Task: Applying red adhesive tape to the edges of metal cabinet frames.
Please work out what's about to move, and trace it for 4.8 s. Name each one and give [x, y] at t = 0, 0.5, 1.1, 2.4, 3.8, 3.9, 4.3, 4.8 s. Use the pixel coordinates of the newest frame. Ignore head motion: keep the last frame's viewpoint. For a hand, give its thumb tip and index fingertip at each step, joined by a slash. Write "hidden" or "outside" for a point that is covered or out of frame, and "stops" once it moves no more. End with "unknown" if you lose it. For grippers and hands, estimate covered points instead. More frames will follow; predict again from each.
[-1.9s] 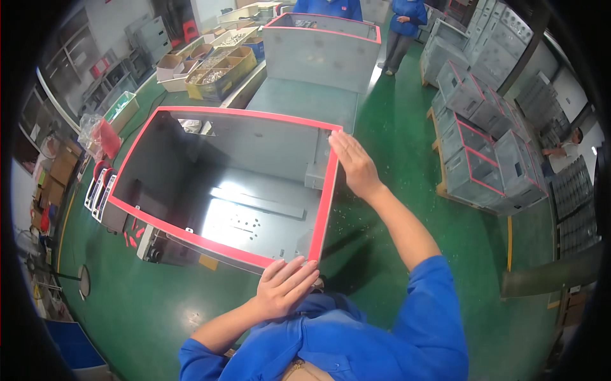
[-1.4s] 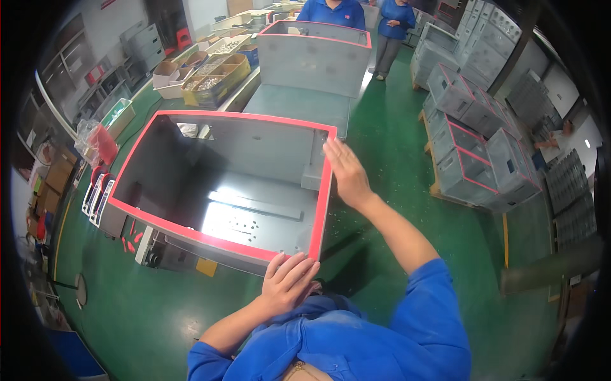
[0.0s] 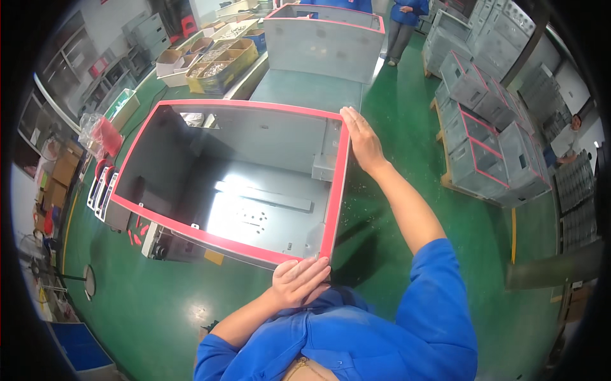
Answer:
gray metal cabinet with red-taped rim: [239, 181] [239, 181] [239, 181] [227, 170] [239, 176] [242, 171] stops
left hand: [325, 283]/[326, 268] [328, 286]/[327, 267] [306, 286]/[296, 267] [116, 191]/[107, 177] [112, 165]/[119, 155] [118, 155]/[123, 144] [118, 143]/[129, 137] [118, 148]/[129, 143]
right hand: [353, 129]/[344, 111] [346, 207]/[333, 186] [329, 276]/[316, 262] [332, 137]/[360, 118] [333, 274]/[354, 250] [316, 278]/[340, 250] [327, 269]/[341, 248] [324, 261]/[333, 242]

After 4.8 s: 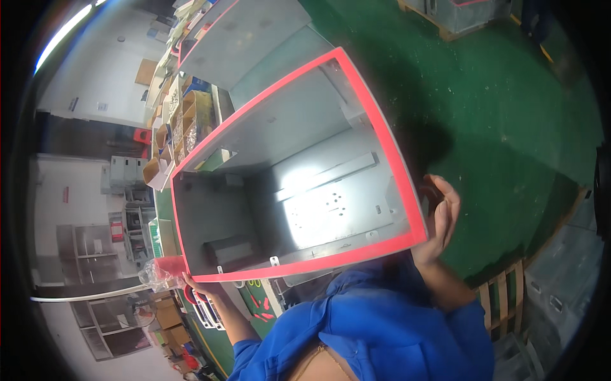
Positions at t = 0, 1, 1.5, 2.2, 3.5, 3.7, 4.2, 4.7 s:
gray metal cabinet with red-taped rim: [291, 186] [260, 127] [262, 114] [271, 98] stops
left hand: [185, 275]/[188, 262] [189, 231]/[188, 221] [182, 183]/[183, 174] [333, 309]/[336, 295] [291, 335]/[292, 330] [273, 339]/[276, 330] [270, 338]/[273, 327] [287, 335]/[291, 324]
right hand: [445, 206]/[437, 179] [418, 63]/[409, 56] [380, 28]/[375, 27] [345, 286]/[341, 285] [279, 332]/[278, 326] [269, 325]/[270, 317] [294, 350]/[300, 342] [331, 360]/[333, 352]

